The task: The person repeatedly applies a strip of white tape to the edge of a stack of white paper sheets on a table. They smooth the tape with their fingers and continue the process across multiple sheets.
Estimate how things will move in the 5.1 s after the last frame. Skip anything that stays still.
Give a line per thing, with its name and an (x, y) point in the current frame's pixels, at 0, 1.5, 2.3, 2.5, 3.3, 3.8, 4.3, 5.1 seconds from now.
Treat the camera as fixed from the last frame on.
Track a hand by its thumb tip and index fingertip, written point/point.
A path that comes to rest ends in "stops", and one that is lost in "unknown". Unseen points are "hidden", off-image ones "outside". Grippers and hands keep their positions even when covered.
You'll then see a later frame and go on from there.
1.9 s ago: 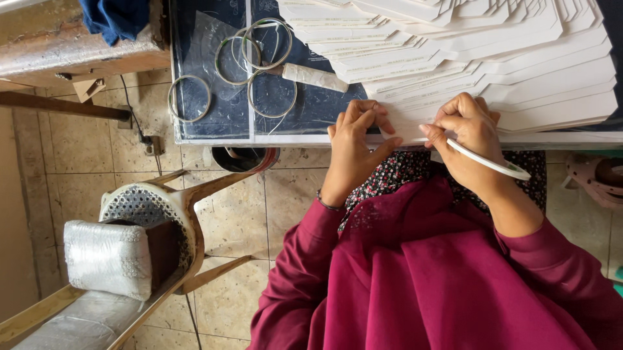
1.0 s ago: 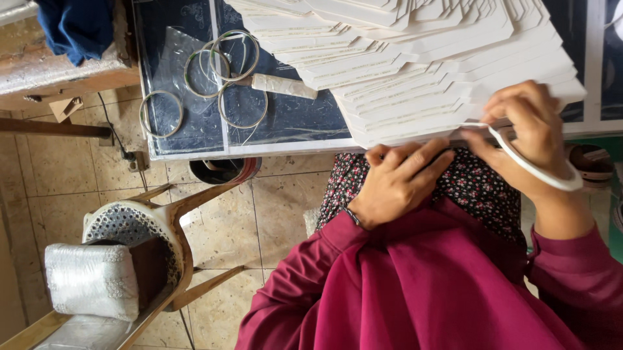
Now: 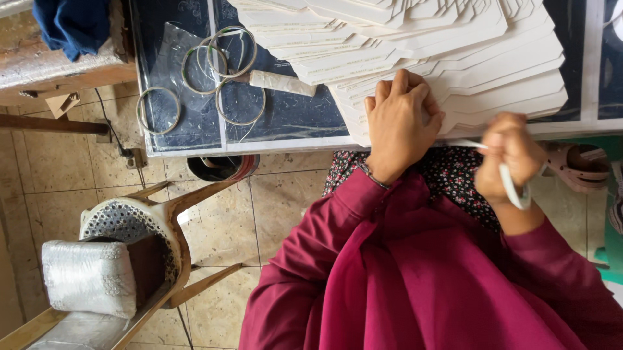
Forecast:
white tape roll: (516, 185) (534, 160) (533, 157) (518, 167) (447, 158) (510, 158) (518, 161) (517, 172)
left hand: (441, 117)/(430, 115) (427, 168)/(441, 152) (432, 112)/(431, 109) (443, 115)/(429, 108) (365, 141)/(355, 138) (383, 143)/(385, 139) (409, 170)/(421, 151) (445, 117)/(435, 113)
right hand: (499, 139)/(485, 152) (489, 115)/(491, 121) (481, 103)/(473, 99) (487, 113)/(492, 126) (391, 127)/(402, 137) (440, 126)/(472, 129) (488, 108)/(480, 125) (482, 120)/(486, 134)

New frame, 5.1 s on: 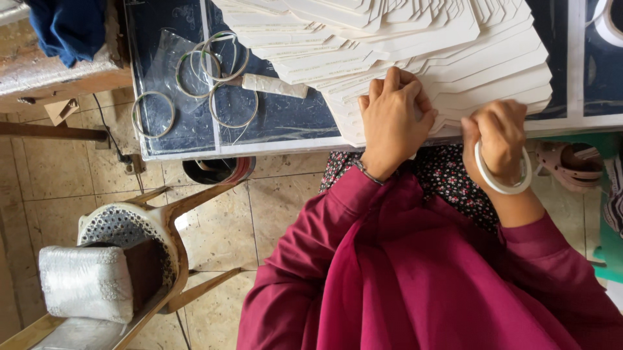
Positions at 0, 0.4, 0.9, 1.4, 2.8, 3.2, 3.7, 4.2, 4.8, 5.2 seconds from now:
white tape roll: (503, 167) (472, 151) (447, 154) (493, 153) (499, 149) (432, 152) (500, 146) (505, 152) (512, 148) (531, 164)
left hand: (433, 115)/(422, 111) (350, 103)/(349, 100) (354, 139)/(344, 133) (400, 145)/(412, 129) (404, 101)/(400, 91) (353, 142)/(343, 134) (360, 137)/(359, 140) (408, 161)/(418, 141) (419, 112)/(417, 108) (421, 107)/(415, 106)
right hand: (467, 116)/(472, 131) (400, 128)/(404, 143) (381, 132)/(404, 133) (424, 119)/(459, 125) (427, 116)/(428, 132) (371, 122)/(382, 136) (431, 118)/(459, 124) (477, 102)/(471, 119) (462, 100)/(454, 92) (515, 106)/(500, 131)

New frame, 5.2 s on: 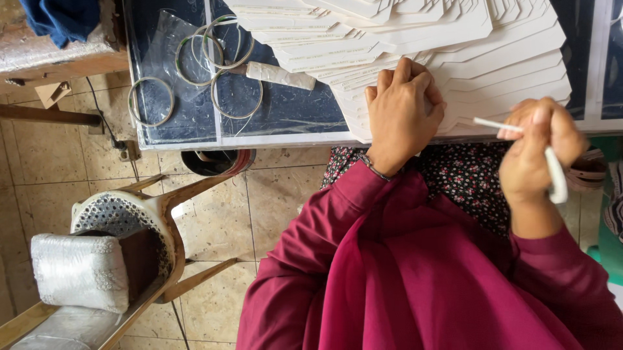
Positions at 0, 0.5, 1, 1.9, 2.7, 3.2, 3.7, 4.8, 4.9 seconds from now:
white tape roll: (555, 171) (453, 152) (529, 147) (515, 146) (518, 171) (480, 148) (458, 148) (520, 149) (512, 138)
fanned stack of white paper sheets: (452, 84) (452, 84) (452, 84) (457, 72) (453, 84) (453, 84) (453, 84) (453, 75) (449, 69)
left hand: (439, 105)/(433, 104) (355, 129)/(353, 125) (366, 133)/(361, 129) (418, 162)/(416, 161) (446, 115)/(437, 109) (350, 109)/(353, 109) (366, 134)/(355, 130) (420, 169)/(431, 148) (421, 164)/(427, 152)
right hand: (543, 109)/(522, 134) (390, 119)/(397, 137) (455, 112)/(477, 123) (480, 86)/(480, 103) (489, 125)/(493, 135) (407, 123)/(410, 129) (392, 123)/(406, 124) (475, 88)/(483, 109) (479, 78)/(473, 94)

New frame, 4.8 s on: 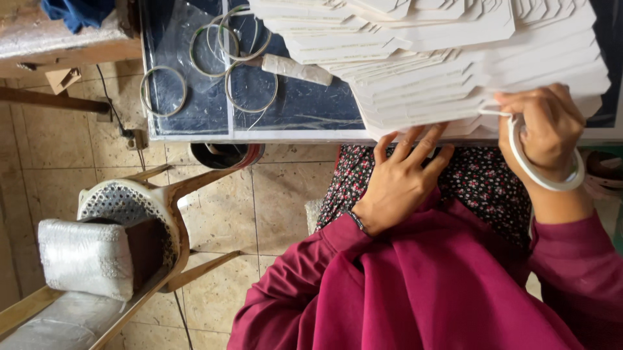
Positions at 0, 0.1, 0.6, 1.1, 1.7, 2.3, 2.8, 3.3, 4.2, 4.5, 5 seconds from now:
white tape roll: (545, 154) (538, 141) (548, 159) (527, 159) (483, 155) (539, 153) (541, 141) (550, 167) (471, 150) (550, 135) (546, 148)
left hand: (437, 171)/(450, 149) (438, 166)/(445, 153) (458, 107)/(448, 103) (396, 87)/(397, 84) (380, 137)/(370, 127) (444, 148)/(460, 123) (435, 161)/(436, 153) (462, 109)/(452, 105) (382, 136)/(371, 132) (381, 136)/(373, 130) (448, 151)/(463, 124)
right hand: (500, 89)/(507, 110) (505, 78)/(497, 95) (511, 96)/(514, 103) (447, 127)/(447, 145) (412, 124)/(432, 126) (467, 114)/(500, 122) (513, 79)/(505, 97) (510, 105)/(508, 108) (404, 119)/(413, 138) (470, 108)/(493, 120) (465, 116)/(497, 120)

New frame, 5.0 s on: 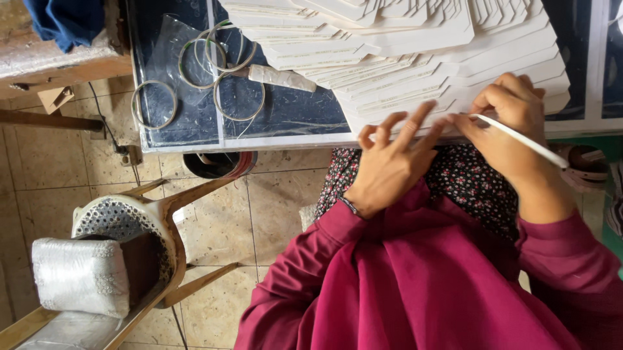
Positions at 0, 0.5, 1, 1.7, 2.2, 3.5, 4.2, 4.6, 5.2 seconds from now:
white tape roll: (523, 141) (514, 133) (537, 146) (468, 142) (460, 143) (515, 130) (529, 157) (504, 137) (471, 141)
fanned stack of white paper sheets: (452, 86) (451, 63) (450, 81) (450, 81) (450, 81) (454, 64) (450, 80) stops
left hand: (432, 148)/(444, 121) (420, 162)/(424, 146) (443, 104)/(429, 99) (345, 109)/(344, 112) (364, 130)/(353, 126) (416, 160)/(410, 169) (449, 106)/(432, 98) (363, 89)/(366, 81) (365, 130)/(357, 126)
right hand: (446, 114)/(476, 117) (486, 80)/(473, 88) (490, 88)/(489, 84) (399, 118)/(405, 134) (395, 122)/(415, 127) (474, 69)/(481, 94) (493, 101)/(503, 119) (423, 120)/(427, 137) (408, 122)/(425, 120)

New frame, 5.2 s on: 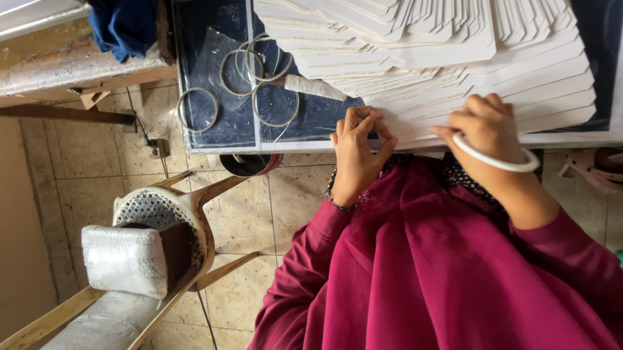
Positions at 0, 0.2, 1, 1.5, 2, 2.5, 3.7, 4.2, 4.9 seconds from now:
white tape roll: (494, 154) (550, 146) (549, 161) (565, 158) (563, 161) (479, 155) (547, 162) (557, 152) (556, 151)
left hand: (395, 141)/(388, 137) (395, 142)/(388, 139) (446, 171)/(460, 149) (468, 122)/(463, 116) (467, 116)/(453, 114) (387, 140)/(382, 133) (439, 173)/(459, 148) (456, 129)/(460, 126) (465, 110)/(463, 107)
right hand: (435, 134)/(451, 132) (477, 117)/(504, 128) (521, 111)/(509, 128) (509, 109)/(500, 107) (525, 106)/(514, 138) (416, 128)/(427, 143) (512, 110)/(507, 127) (498, 110)/(494, 105) (482, 118)/(487, 131)

